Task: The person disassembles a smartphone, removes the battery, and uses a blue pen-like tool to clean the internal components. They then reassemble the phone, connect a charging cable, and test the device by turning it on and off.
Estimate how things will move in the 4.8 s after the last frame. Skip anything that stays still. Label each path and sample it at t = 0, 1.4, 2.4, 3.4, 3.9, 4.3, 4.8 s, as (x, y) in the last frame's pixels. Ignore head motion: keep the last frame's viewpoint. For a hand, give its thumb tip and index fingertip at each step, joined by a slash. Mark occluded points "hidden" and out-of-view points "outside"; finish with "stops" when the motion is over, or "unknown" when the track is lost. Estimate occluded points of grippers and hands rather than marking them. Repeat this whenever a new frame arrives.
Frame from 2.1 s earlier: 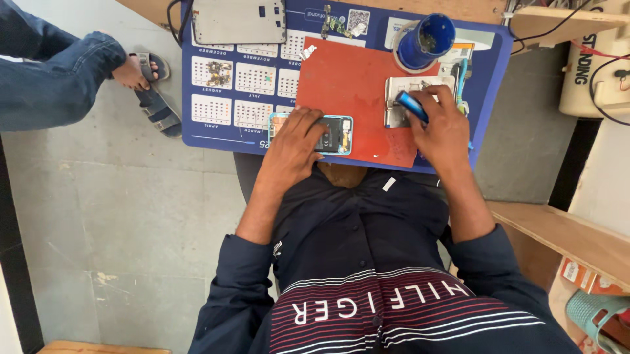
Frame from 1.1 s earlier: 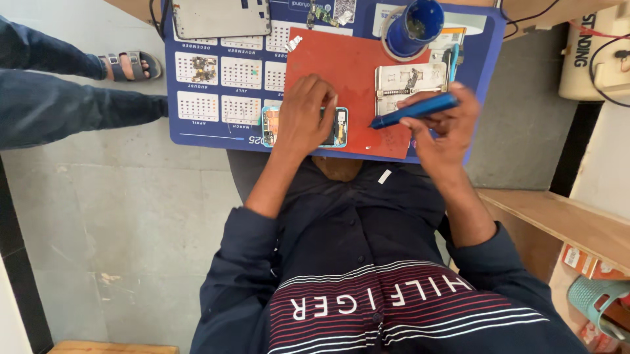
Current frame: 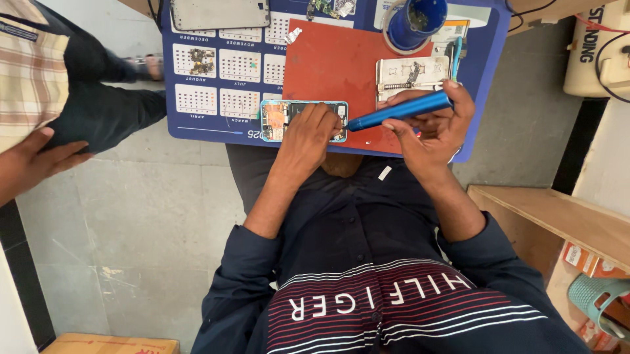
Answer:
blue pen-like electric screwdriver: (399, 111) (376, 111) (339, 117) (355, 85) (415, 95) outside outside
light blue smartphone body with battery: (303, 121) (303, 121) (303, 121) (303, 121) (303, 121) (303, 121) (280, 112)
left hand: (339, 131)/(335, 127) (315, 139)/(338, 119) (321, 135)/(339, 112) (305, 127)/(321, 105) (303, 137)/(313, 124) (300, 138)/(288, 88) (291, 132)/(287, 94)
right hand: (388, 117)/(444, 84) (366, 121)/(403, 81) (334, 139)/(344, 110) (365, 100)/(426, 47) (421, 84)/(439, 44) (459, 27)/outside (429, 32)/(427, 13)

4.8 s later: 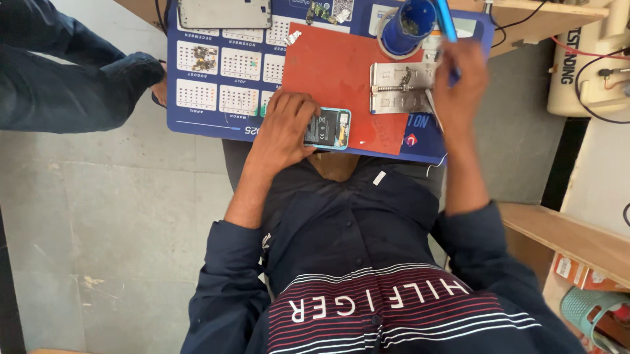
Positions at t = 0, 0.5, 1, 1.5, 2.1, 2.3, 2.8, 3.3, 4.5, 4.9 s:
blue pen-like electric screwdriver: (448, 29) (452, 47) stops
light blue smartphone body with battery: (309, 126) (325, 58) (328, 68) (335, 75) (337, 79) (338, 79) (346, 97) (341, 92) (333, 123) (328, 118)
left hand: (316, 144)/(317, 110) (300, 94)/(266, 55) (325, 94)/(321, 70) (342, 108)/(326, 70) (344, 115)/(321, 74) (345, 115)/(327, 78) (342, 125)/(334, 100) (345, 123)/(333, 95) (205, 102)/(221, 69) (223, 98)/(242, 73)
right hand: (442, 63)/(442, 47) (342, 94)/(342, 76) (350, 107)/(346, 74) (358, 118)/(353, 72) (348, 123)/(354, 77) (350, 122)/(356, 78) (352, 126)/(354, 94) (349, 126)/(353, 93) (381, 135)/(371, 97) (404, 108)/(407, 81)

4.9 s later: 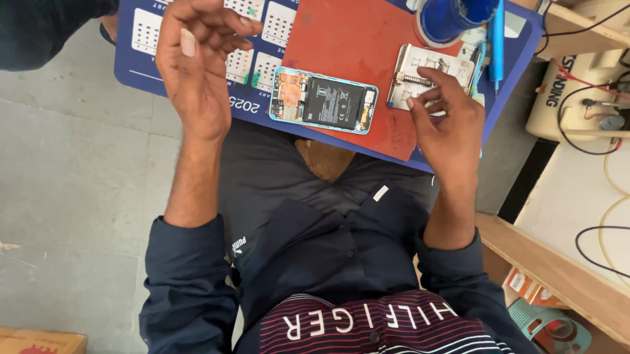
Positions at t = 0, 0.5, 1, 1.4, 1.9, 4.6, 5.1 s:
left hand: (181, 41)/(215, 11) (275, 88)/(277, 60) (292, 108)/(296, 74) (294, 114)/(295, 75) (299, 123)/(291, 65) (314, 145)/(313, 90) (344, 172)/(358, 151)
right hand: (409, 101)/(420, 68) (316, 135)/(312, 100) (314, 121)/(310, 93) (319, 111)/(305, 98) (316, 113)/(302, 101) unknown

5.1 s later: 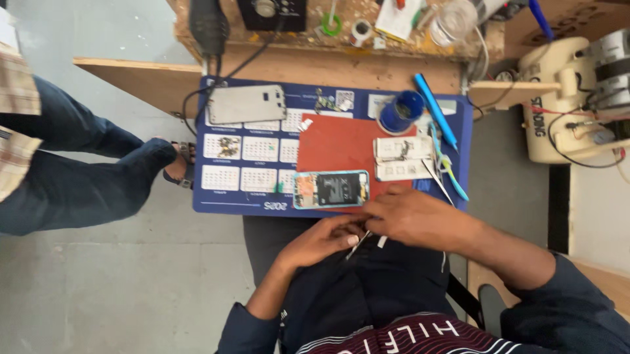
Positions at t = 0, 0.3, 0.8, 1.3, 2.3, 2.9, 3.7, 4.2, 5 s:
black phone display panel: (358, 244) (360, 277) (350, 215) (362, 170) (354, 173) (356, 169) (356, 169) (355, 165) (359, 162)
left hand: (355, 239)/(364, 218) (366, 264)/(376, 235) (373, 239)/(355, 186) (329, 227)/(309, 199) (351, 227)/(332, 196) (348, 222)/(331, 195) (342, 218)/(329, 189) (342, 221)/(327, 190) (321, 217)/(311, 193)
right hand: (389, 233)/(371, 224) (383, 257)/(369, 246) (376, 246)/(361, 196) (374, 200)/(380, 149) (367, 200)/(377, 152) (367, 198)/(381, 150) (367, 197)/(381, 152) (367, 194)/(381, 148) (371, 191)/(385, 143)

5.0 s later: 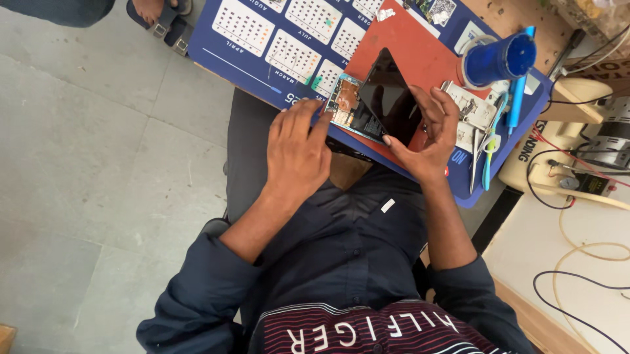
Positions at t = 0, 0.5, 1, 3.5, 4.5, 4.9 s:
light blue smartphone body with battery: (359, 110) (359, 110) (359, 110) (351, 113) (328, 95) (342, 93)
black phone display panel: (390, 98) (383, 102) (361, 115) (341, 111) (312, 90) (325, 88)
left hand: (322, 141)/(326, 108) (338, 144)/(329, 95) (330, 142)/(318, 82) (333, 95)/(358, 79) (294, 64)/(323, 49) (299, 60)/(331, 46)
right hand: (383, 138)/(433, 90) (378, 140)/(426, 89) (369, 149)/(388, 93) unknown

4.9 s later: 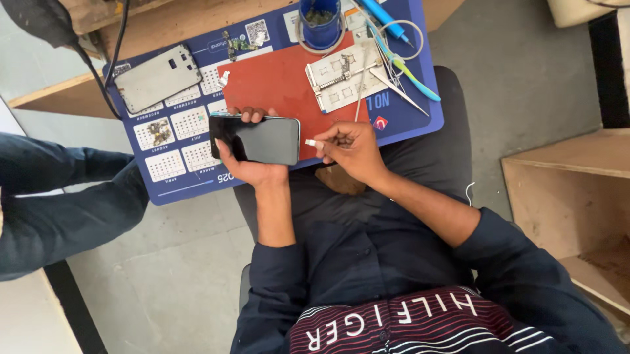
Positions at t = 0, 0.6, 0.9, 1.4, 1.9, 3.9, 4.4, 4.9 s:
light blue smartphone body with battery: (255, 139) (255, 140) (253, 142) (250, 145) (218, 158) (218, 175) (226, 169) (246, 154)
black phone display panel: (255, 140) (254, 142) (252, 144) (248, 147) (211, 162) (213, 181) (222, 175) (246, 158)
white charging cable: (362, 79) (362, 85) (363, 87) (357, 92) (327, 103) (364, 90) stops
blue-handled tool with black cord: hidden hidden hidden hidden hidden hidden (462, 18) outside
left hand: (218, 143)/(233, 112) (218, 145)/(231, 115) (216, 149)/(229, 117) (216, 150)/(229, 123) (177, 163)/(187, 135) (183, 183)/(203, 160) (194, 176)/(210, 152) (216, 162)/(237, 135)
right hand: (319, 144)/(317, 141) (314, 147)/(311, 144) (313, 149)/(310, 148) (310, 153)/(304, 154) (276, 166)/(274, 163) unknown

